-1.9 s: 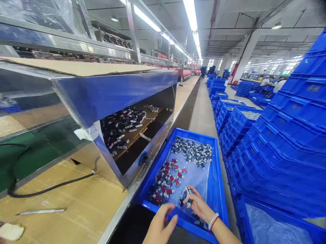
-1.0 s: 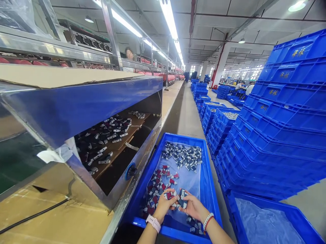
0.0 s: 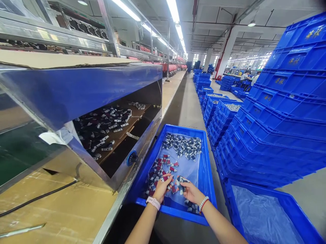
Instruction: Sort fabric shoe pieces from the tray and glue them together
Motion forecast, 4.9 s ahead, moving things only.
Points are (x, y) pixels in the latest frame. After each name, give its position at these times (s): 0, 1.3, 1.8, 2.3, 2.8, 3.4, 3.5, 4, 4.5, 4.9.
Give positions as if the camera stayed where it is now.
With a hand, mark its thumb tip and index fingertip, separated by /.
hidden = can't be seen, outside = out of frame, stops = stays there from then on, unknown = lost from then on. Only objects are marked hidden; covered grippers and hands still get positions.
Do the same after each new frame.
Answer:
bunch of gray, white and red pieces: (181, 184) (184, 180) (181, 192) (181, 203) (181, 209) (181, 211) (181, 212) (168, 211) (156, 212) (155, 210)
red, gray and white shoe piece: (165, 178) (167, 182) (163, 189) (158, 193) (149, 194) (141, 203) (142, 203) (149, 204) (135, 212) (137, 217)
left hand: (171, 176)/(172, 176) (172, 176)/(174, 179) (173, 186)/(174, 184) (169, 185)/(171, 191) (161, 185)/(163, 189) (154, 192)/(155, 195) (155, 193)/(156, 196) (162, 196)/(162, 203) (141, 195)/(148, 197) (140, 199)/(149, 203)
right hand: (179, 182)/(177, 180) (185, 179)/(182, 170) (185, 191)/(180, 191) (180, 207)/(182, 214) (176, 205)/(175, 197) (176, 210)/(177, 194) (176, 210)/(176, 195) (164, 200)/(161, 200) (151, 209)/(148, 212) (142, 212)/(142, 213)

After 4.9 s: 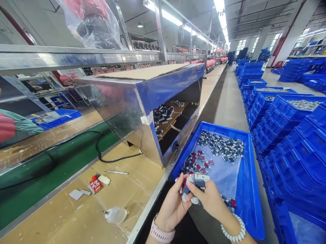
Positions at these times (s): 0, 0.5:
bunch of gray, white and red pieces: (197, 184) (208, 190)
red, gray and white shoe piece: (182, 184) (175, 182)
left hand: (185, 173)/(191, 178) (171, 171)/(180, 179)
right hand: (187, 181)/(185, 183) (197, 183)/(201, 195)

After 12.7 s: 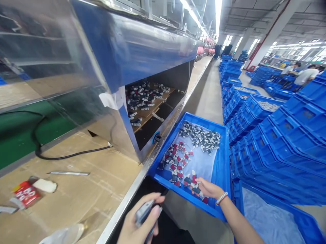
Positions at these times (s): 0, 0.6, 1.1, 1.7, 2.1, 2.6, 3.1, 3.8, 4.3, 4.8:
small bunch of gray and white pieces: (145, 214) (178, 190) (163, 223) (154, 225) (151, 218) (153, 206) (155, 208) outside outside outside
red, gray and white shoe piece: (196, 182) (196, 184) (201, 210) (197, 216) (187, 188) (188, 184) (191, 184) (169, 182) (90, 189) (99, 194)
gray and white shoe piece: hidden hidden hidden hidden (180, 205) (181, 201) (182, 203) (162, 199) (159, 202) (156, 206)
left hand: (158, 204)/(158, 194) (183, 189)/(184, 180) (163, 230)/(167, 208) (154, 230)/(160, 209) (151, 220)/(157, 204) (154, 203)/(158, 193) (157, 206)/(161, 195) outside/(151, 229) unknown
right hand: (191, 179)/(190, 187) (195, 192)/(197, 203) (209, 237)/(192, 212) (208, 224)/(185, 219) (193, 176)/(182, 183) (193, 174)/(184, 179) (195, 172)/(185, 183) (172, 171)/(164, 181) (76, 195)/(88, 190) (156, 199)/(148, 208)

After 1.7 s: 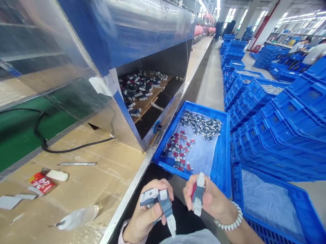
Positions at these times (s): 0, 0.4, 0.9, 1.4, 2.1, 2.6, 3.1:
small bunch of gray and white pieces: (159, 203) (156, 197) (158, 188) (160, 190) (152, 219) (144, 221) (134, 223)
red, gray and white shoe piece: (198, 193) (189, 171) (189, 167) (192, 167) (171, 166) (98, 177) (106, 180)
gray and white shoe piece: hidden (183, 185) (184, 182) (184, 183) (166, 182) (163, 184) (161, 187)
left hand: (159, 207)/(164, 189) (156, 199)/(161, 185) (159, 185)/(162, 176) (162, 187)/(165, 179) (153, 218)/(158, 206) unknown
right hand: (209, 199)/(187, 197) (194, 160)/(184, 167) (194, 159)/(185, 164) (196, 156)/(187, 167) (174, 157)/(167, 166) (85, 182)/(96, 178) (160, 182)/(153, 189)

